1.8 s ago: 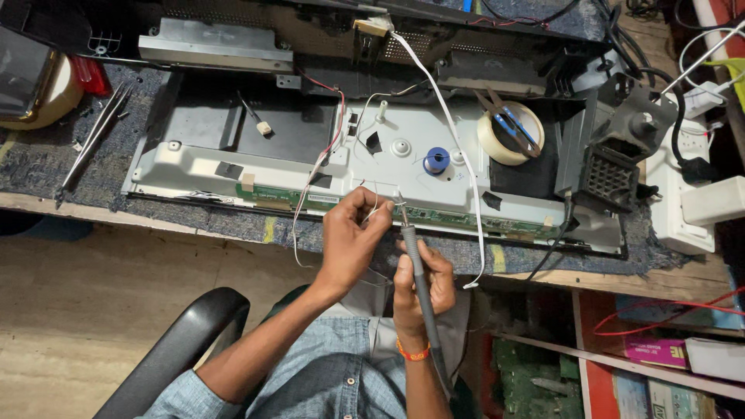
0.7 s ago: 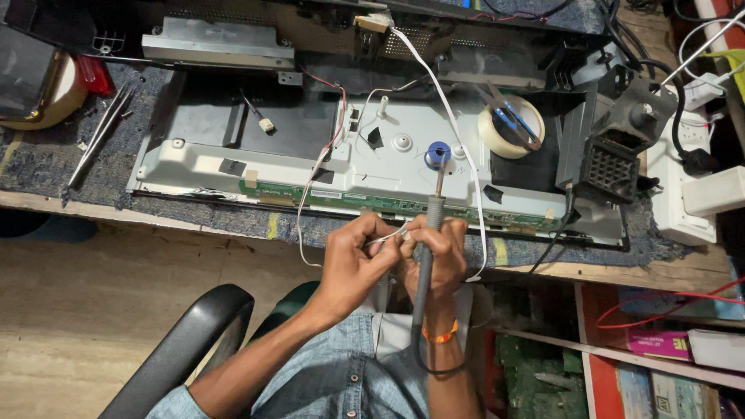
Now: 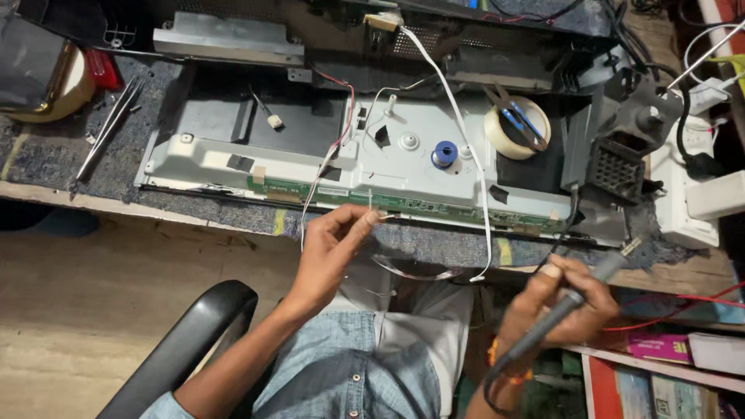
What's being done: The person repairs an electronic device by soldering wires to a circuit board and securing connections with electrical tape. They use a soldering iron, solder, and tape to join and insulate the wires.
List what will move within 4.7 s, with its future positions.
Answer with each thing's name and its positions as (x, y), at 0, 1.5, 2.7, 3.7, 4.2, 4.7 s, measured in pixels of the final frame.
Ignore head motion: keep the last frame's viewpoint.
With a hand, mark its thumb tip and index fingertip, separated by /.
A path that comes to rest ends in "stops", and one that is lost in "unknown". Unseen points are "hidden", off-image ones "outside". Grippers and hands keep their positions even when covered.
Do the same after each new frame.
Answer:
grey soldering iron: (568, 304) (443, 297) (440, 275) (646, 340) outside (716, 100)
thin white wire: (372, 218) (411, 241) (405, 257) (379, 233) (385, 254) (400, 231)
left hand: (373, 221)/(380, 221) (412, 242)/(412, 236) (407, 260)/(399, 256) (376, 235)/(374, 246) (388, 253)/(390, 261) (399, 233)/(406, 227)
right hand: (552, 271)/(567, 285) (427, 285)/(441, 271) (414, 254)/(426, 251) (656, 295)/(667, 295) (724, 92)/(731, 101) (664, 108)/(680, 117)

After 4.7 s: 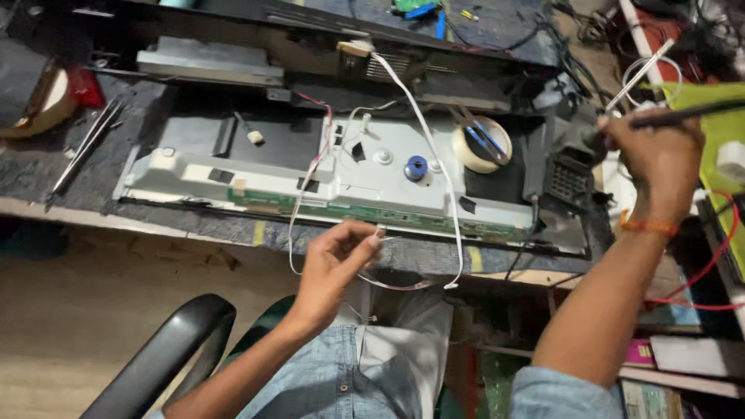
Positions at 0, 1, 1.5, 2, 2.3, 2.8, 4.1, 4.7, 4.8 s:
grey soldering iron: (646, 121) (613, 128) stops
thin white wire: (375, 241) (367, 258) (361, 262) (364, 259) (372, 266) (373, 266) (372, 260) (360, 238) (362, 237)
red and white lead wire: (325, 135) (325, 135) (325, 135) (325, 135) (325, 135) (325, 135) (328, 122) (326, 116) (327, 116)
left hand: (374, 242)/(381, 237) (366, 238)/(376, 238) (357, 234)/(367, 236) (358, 238)/(367, 239) (362, 247)/(370, 243) (363, 248)/(369, 243) (335, 143)/(330, 141) (323, 126)/(331, 135) (325, 130)/(330, 139)
right hand: (606, 128)/(621, 136) (383, 248)/(376, 241) (372, 250)/(373, 245) (381, 249)/(375, 247) (386, 251)/(379, 253) (384, 249)/(383, 252) (397, 232)/(392, 226) (359, 136)/(355, 129) (361, 129)/(357, 125)

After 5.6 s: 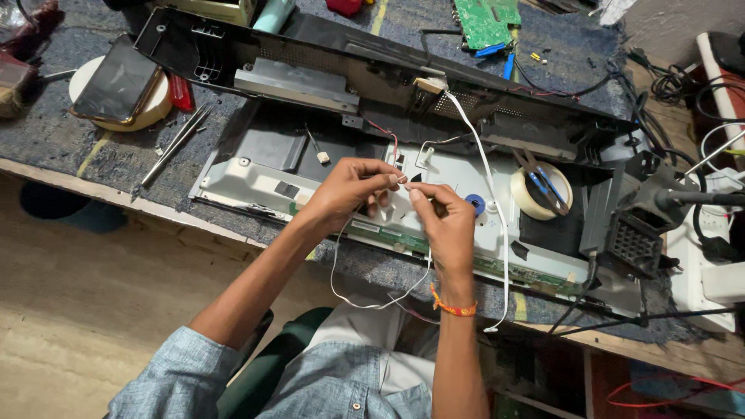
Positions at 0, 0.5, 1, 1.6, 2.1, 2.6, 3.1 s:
thin white wire: (410, 289) (411, 285) (408, 291) (406, 291) (399, 294) (396, 296) (398, 289)
left hand: (394, 179)/(401, 181) (397, 175)/(404, 177) (399, 180)/(402, 184) (398, 185)/(401, 186) (395, 186)/(399, 188) (393, 184)/(395, 187) (390, 171)/(382, 180)
right hand: (413, 194)/(411, 186) (417, 206)/(419, 196) (413, 190)/(413, 188) (406, 191)/(408, 188) (402, 195)/(408, 187) (398, 194)/(403, 186) (401, 183)/(402, 173)

